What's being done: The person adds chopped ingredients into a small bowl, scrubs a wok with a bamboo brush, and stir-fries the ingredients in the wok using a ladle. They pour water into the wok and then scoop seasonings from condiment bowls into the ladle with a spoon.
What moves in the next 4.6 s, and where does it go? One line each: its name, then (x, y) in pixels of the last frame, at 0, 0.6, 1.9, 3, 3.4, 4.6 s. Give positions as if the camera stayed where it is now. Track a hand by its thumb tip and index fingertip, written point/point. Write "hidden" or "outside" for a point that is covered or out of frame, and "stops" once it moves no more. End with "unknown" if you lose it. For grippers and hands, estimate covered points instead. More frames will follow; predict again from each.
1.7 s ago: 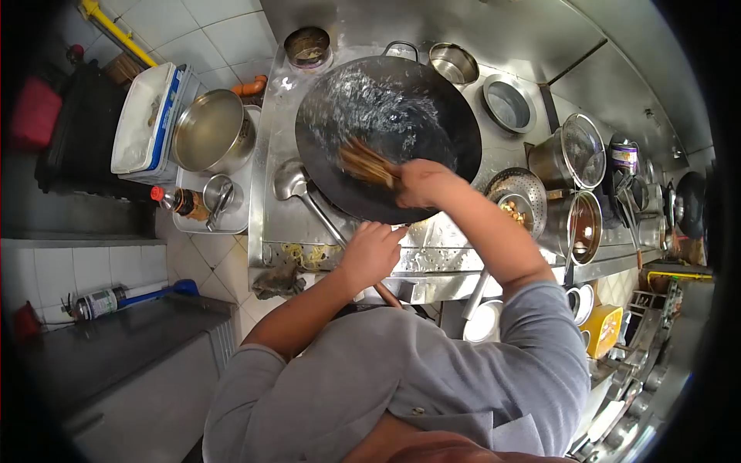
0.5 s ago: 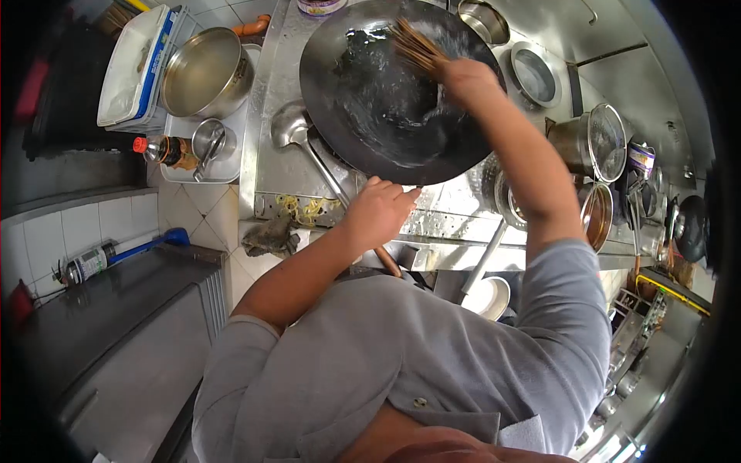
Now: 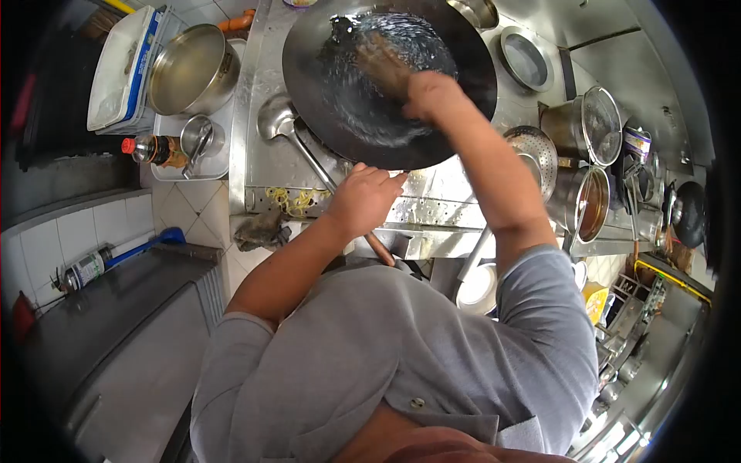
large black wok: (389, 79) (390, 77) (396, 88) (404, 178) (440, 187) (387, 75)
bamboo wok brush: (388, 69) (350, 79) (432, 233) (522, 150) (483, 122) (495, 6)
left hand: (396, 192)/(403, 179) (406, 194)/(404, 183) (357, 204)/(358, 189) (349, 251)/(340, 246) (375, 263)/(356, 255) (381, 173)/(375, 175)
right hand: (412, 115)/(414, 102) (380, 125)/(368, 82) (418, 260)/(439, 239) (506, 206)/(539, 163) (479, 168)/(501, 132) (468, 9)/(525, 2)

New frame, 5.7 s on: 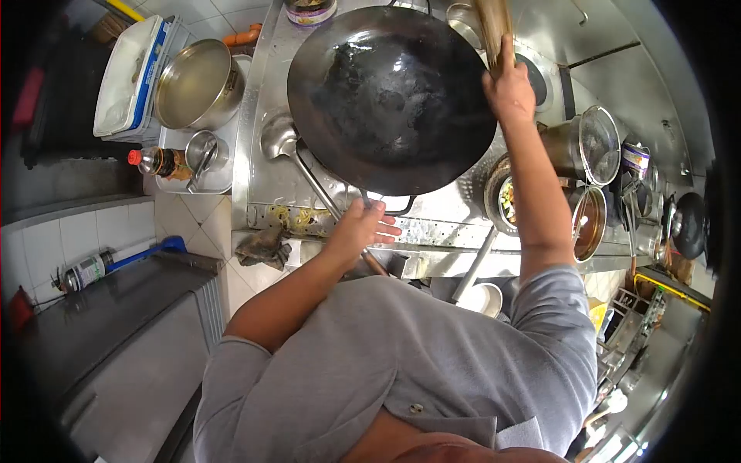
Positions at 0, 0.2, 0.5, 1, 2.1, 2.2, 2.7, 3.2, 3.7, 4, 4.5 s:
bamboo wok brush: (496, 35) (414, 62) (444, 80) (372, 144) (362, 150) (434, 129) (363, 135) (491, 208) (437, 222) (432, 230) (432, 230)
left hand: (380, 202)/(385, 207) (379, 201)/(383, 206) (381, 203)/(387, 207) (381, 204)/(385, 210) (352, 246)/(355, 249) (337, 252)/(339, 253) (322, 264)/(323, 261) (363, 357)/(365, 353) outside (320, 343)/(320, 339) (355, 328)/(354, 321)
right hand: (482, 77)/(506, 41) (403, 100)/(423, 66) (456, 126)/(455, 92) (408, 172)/(389, 131) (412, 194)/(387, 160) (457, 145)/(442, 102) (402, 173)/(377, 128) (448, 250)/(496, 235) (418, 278)/(434, 261) (459, 305)/(471, 293) (416, 299)/(412, 288)

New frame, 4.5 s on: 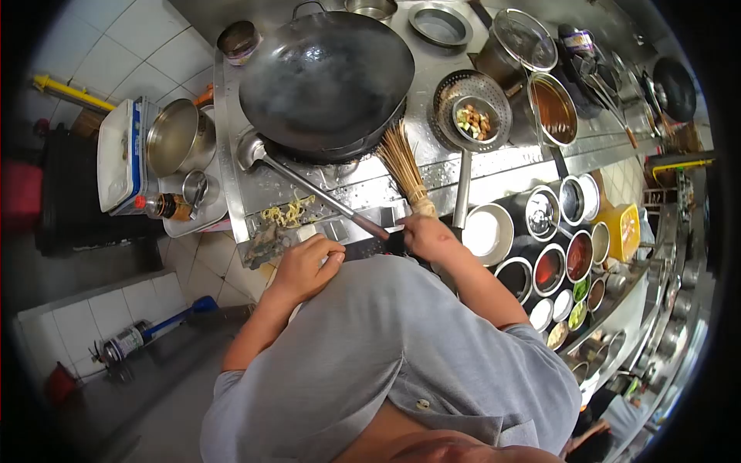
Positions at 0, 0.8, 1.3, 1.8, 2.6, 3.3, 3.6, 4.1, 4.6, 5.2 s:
long steel ladle: (303, 185) (301, 183) (283, 170) (552, 123) (572, 168) (563, 149) (479, 116) (399, 99) (327, 129) (291, 152)
left hand: (340, 257)/(339, 251) (354, 254)/(351, 249) (324, 262)/(323, 258) (362, 245)/(360, 240) unknown
right hand: (408, 231)/(401, 224) (369, 228)/(369, 222) (358, 217)/(360, 207) (530, 202)/(534, 193) (575, 207)/(572, 211) (581, 212)/(569, 195) (514, 191)/(500, 172) (430, 168)/(429, 135) (426, 166)/(435, 153) (490, 124)/(487, 125)

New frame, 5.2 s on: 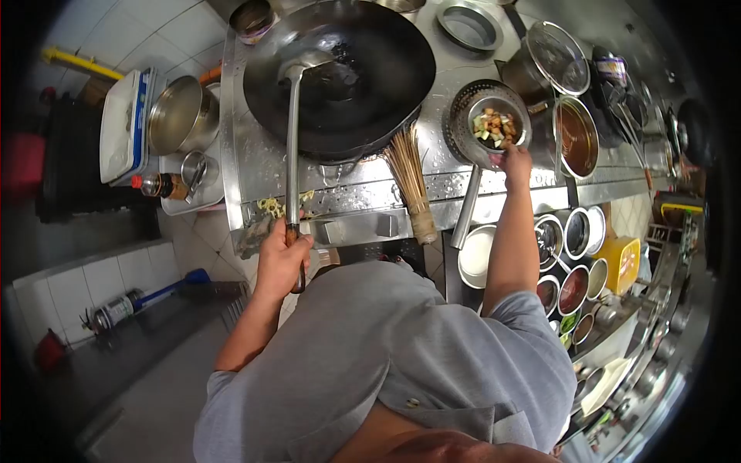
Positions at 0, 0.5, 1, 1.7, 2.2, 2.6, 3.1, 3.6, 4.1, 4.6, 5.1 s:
long steel ladle: (293, 145) (296, 134) (276, 136) (292, 142) (310, 113) (297, 113) (383, 122) (367, 102) (378, 122) (363, 129) (376, 116)
small steel bowl: (498, 122) (361, 45) (344, 38) (462, 152) (485, 415) hidden hidden hidden hidden hidden hidden
left hand: (309, 237)/(304, 216) (318, 213)/(313, 199) (298, 223)/(295, 213) (298, 206)/(302, 186) (313, 159)/(321, 147) (312, 189)/(310, 173) (350, 199)/(347, 171) (358, 170)/(355, 153) (358, 166)/(356, 153) (355, 166)/(354, 152) (329, 226)/(338, 209)
right hand: (508, 143)/(504, 143) (386, 64)/(381, 56) (378, 60)/(372, 56) (472, 192)/(464, 192) (472, 414)/(473, 409) (493, 317)/(494, 306) (412, 211)/(422, 199) (396, 174)/(404, 144) (432, 207)/(434, 173) (421, 216)/(421, 184) (415, 204)/(421, 169)

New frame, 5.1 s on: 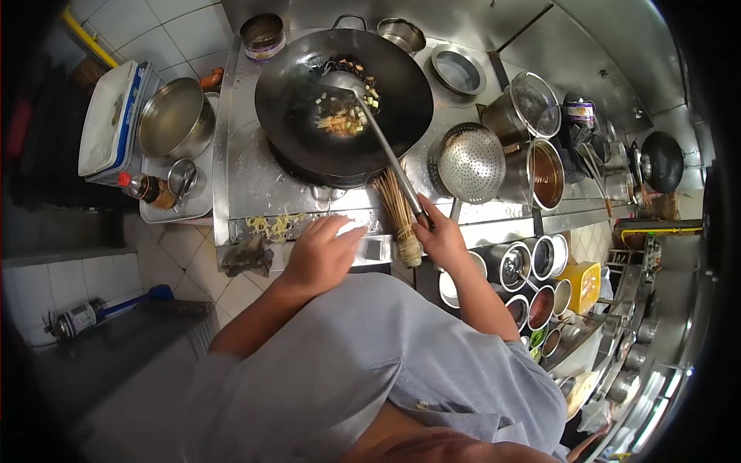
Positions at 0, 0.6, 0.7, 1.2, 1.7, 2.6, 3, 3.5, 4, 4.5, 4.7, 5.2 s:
long steel ladle: (386, 148) (415, 116) (394, 122) (523, 69) (527, 106) (498, 139) (380, 172) (374, 140) (384, 158) (452, 241) (512, 327) (505, 368)
left hand: (348, 243)/(360, 228) (330, 306)/(332, 290) (332, 302)/(334, 285) (291, 300)/(289, 292) (279, 332)/(277, 328) (277, 332)/(276, 327) (273, 331)/(272, 325) (263, 326)/(262, 323) (308, 299)/(311, 296) (375, 361)/(378, 357) (397, 358)/(401, 356) (444, 386)/(445, 383)
right hand: (415, 229)/(421, 198) (430, 189)/(436, 159) (413, 192)/(416, 162) (501, 100)/(504, 95) (511, 156)/(518, 137) (493, 212)/(500, 184) (422, 248)/(419, 213) (402, 201)/(409, 169) (402, 251)/(409, 216) (430, 309)/(428, 294) (466, 383)/(473, 371) (472, 405)/(478, 398)

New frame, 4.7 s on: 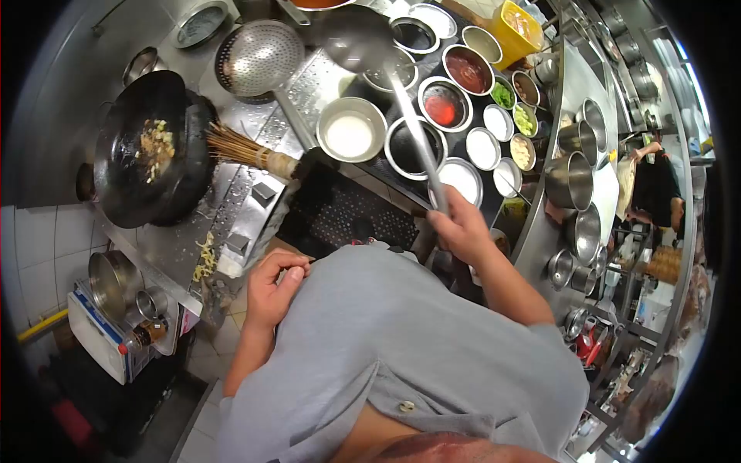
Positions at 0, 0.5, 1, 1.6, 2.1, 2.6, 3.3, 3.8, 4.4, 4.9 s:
long steel ladle: (408, 113) (485, 154) (470, 147) (180, 125) (237, 144) (491, 154) (484, 148) (223, 132) (203, 42) (205, 26)
left hand: (299, 270)/(304, 264) (394, 246)/(398, 240) (352, 242)/(356, 236) (233, 300)/(235, 291) (255, 286)/(260, 278) (362, 246)/(367, 241) (365, 242)/(367, 237) (252, 271)/(255, 265) (242, 300)/(250, 304) (316, 346)/(321, 351)
right hand: (432, 215)/(431, 194) (495, 222)/(495, 208) (509, 220)/(491, 208) (232, 159)/(229, 137) (282, 170)/(265, 173) (497, 232)/(495, 209) (514, 223)/(497, 206) (275, 165)/(261, 156) (218, 67)/(221, 51) (204, 31)/(207, 32)

